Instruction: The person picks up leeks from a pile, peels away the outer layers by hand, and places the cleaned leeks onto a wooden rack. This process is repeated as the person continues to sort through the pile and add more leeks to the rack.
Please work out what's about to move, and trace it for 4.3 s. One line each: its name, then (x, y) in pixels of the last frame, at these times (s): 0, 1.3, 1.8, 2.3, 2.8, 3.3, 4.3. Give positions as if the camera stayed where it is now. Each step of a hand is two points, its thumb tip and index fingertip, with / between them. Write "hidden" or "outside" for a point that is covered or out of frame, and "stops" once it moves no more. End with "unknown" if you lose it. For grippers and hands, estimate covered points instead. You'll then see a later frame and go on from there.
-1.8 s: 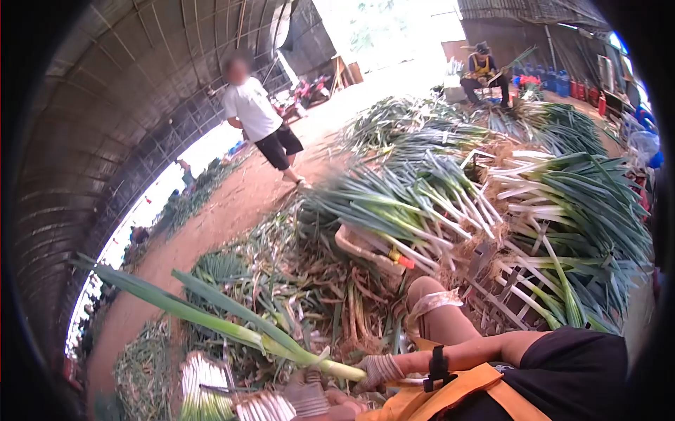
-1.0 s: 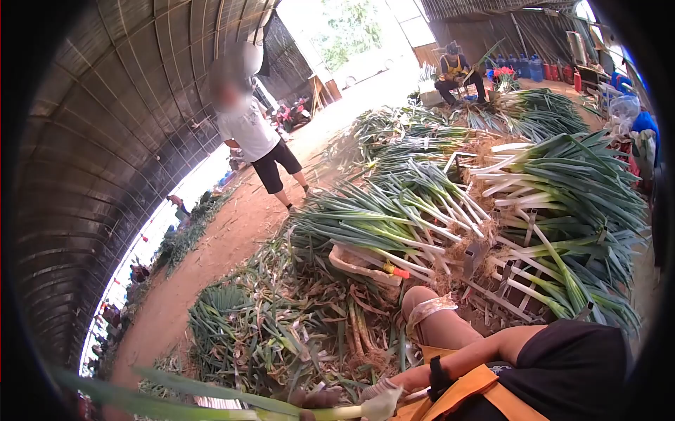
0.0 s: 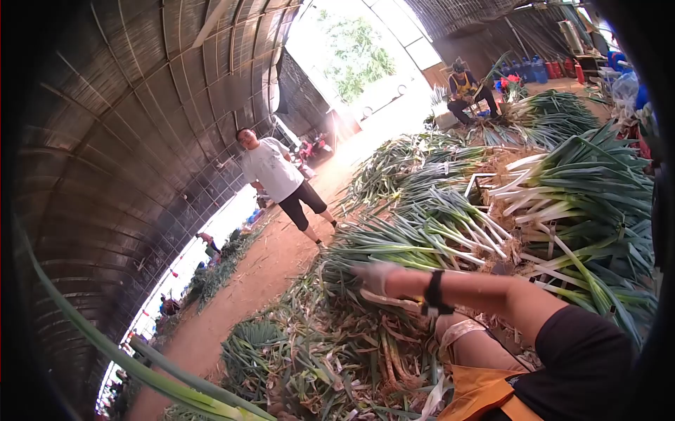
long leek with white stalk and green leaves: (232, 412) (262, 398) (282, 396) (338, 388) (333, 394) (295, 406) (263, 411)
left hand: (279, 417)/(277, 410) (258, 378)/(261, 375) (282, 389)/(285, 377) (337, 374)/(328, 377) (335, 380)/(330, 386) (288, 393)/(290, 393) (234, 394)/(242, 393)
right hand: (368, 293)/(361, 277) (322, 298)/(299, 293) outside (396, 407)/(394, 402) (415, 417)/(412, 412) (415, 418)/(416, 418) (391, 413)/(393, 416)

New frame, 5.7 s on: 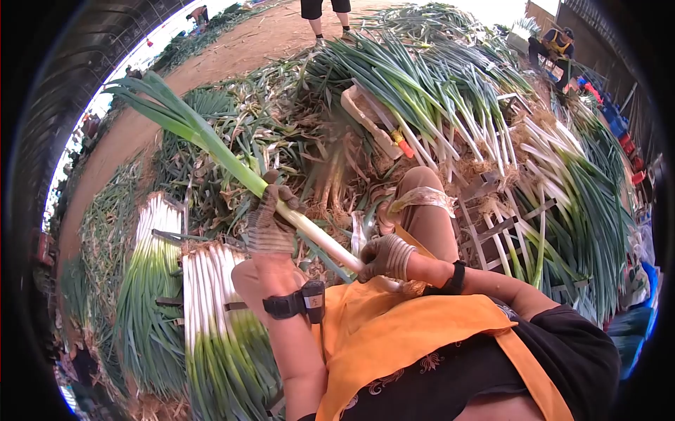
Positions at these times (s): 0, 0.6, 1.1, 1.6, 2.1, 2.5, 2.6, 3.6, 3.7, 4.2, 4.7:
long leek with white stalk and green leaves: (272, 200) (254, 207) (167, 236) (261, 236) (325, 250) (302, 283) (228, 342) (294, 237) (297, 236) (262, 284) (228, 336)
left hand: (268, 190)/(275, 175) (249, 185)/(251, 178) (130, 219)/(139, 220) (219, 246)/(234, 245) (345, 292)/(340, 290) (322, 371)/(307, 367) (185, 405)/(186, 397) (284, 299)/(288, 292) (266, 291)/(266, 284) (240, 309)/(233, 300) (218, 346)/(213, 345)
right hand: (363, 278)/(365, 266) (385, 280)/(383, 280) (391, 251)/(383, 234) (388, 137)/(382, 135) (373, 111)/(365, 107) (356, 99)/(356, 98) (369, 89)/(367, 90) (304, 185)/(307, 192) (312, 183)/(313, 189) (320, 217)/(321, 221) (320, 235)/(323, 239)

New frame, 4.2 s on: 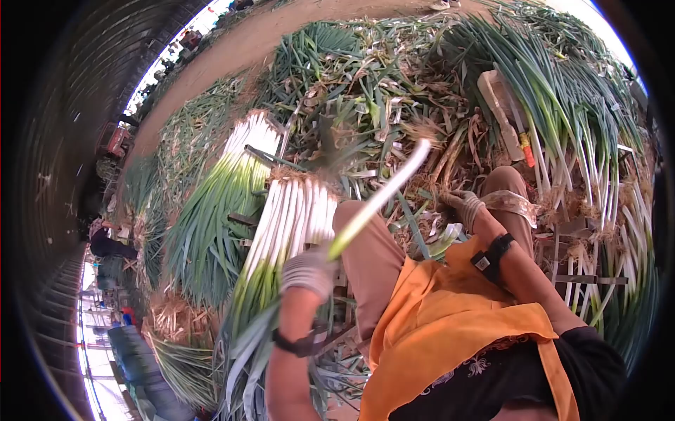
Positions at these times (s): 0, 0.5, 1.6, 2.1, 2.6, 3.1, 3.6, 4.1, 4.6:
long leek with white stalk and green leaves: (348, 234) (281, 263) (247, 255) (245, 239) stops
left hand: (332, 262)/(326, 249) (281, 282)/(275, 278) (247, 274)/(241, 272) (260, 286)/(250, 283) (264, 287)/(253, 282) (268, 276)/(261, 272) (266, 274)/(261, 270) (281, 227)/(278, 226) (281, 228)/(279, 227)
right hand: (443, 195)/(441, 199) (431, 211)/(432, 215) (392, 197)/(387, 196) (281, 246)/(276, 237) (292, 242)/(287, 240) (293, 240)/(289, 239) (293, 222)/(289, 214) (294, 218)/(289, 214) (283, 205)/(285, 205)

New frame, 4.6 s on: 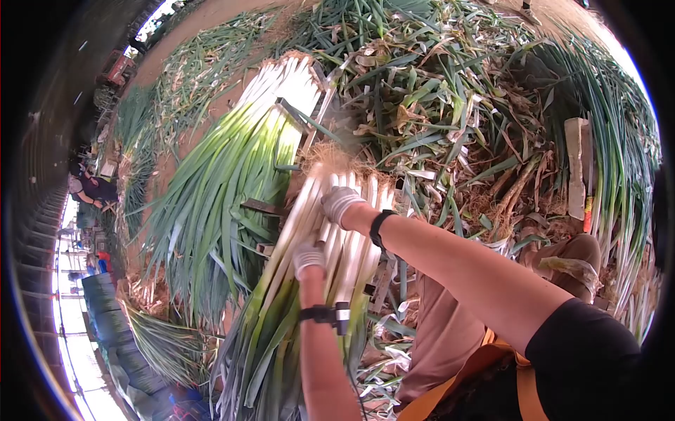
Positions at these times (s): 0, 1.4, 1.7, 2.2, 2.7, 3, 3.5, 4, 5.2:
left hand: (321, 239)/(317, 234) (318, 280)/(301, 283) (318, 284)/(302, 282) (310, 285)/(302, 283) (306, 285)/(300, 278) (314, 284)/(304, 274) (324, 282)/(307, 275) unknown
right hand: (331, 208)/(331, 204) (352, 227)/(358, 228) (468, 188)/(472, 185) (339, 317)/(319, 311) (318, 314)/(309, 302) (329, 310)/(323, 307) (357, 265)/(345, 257) unknown

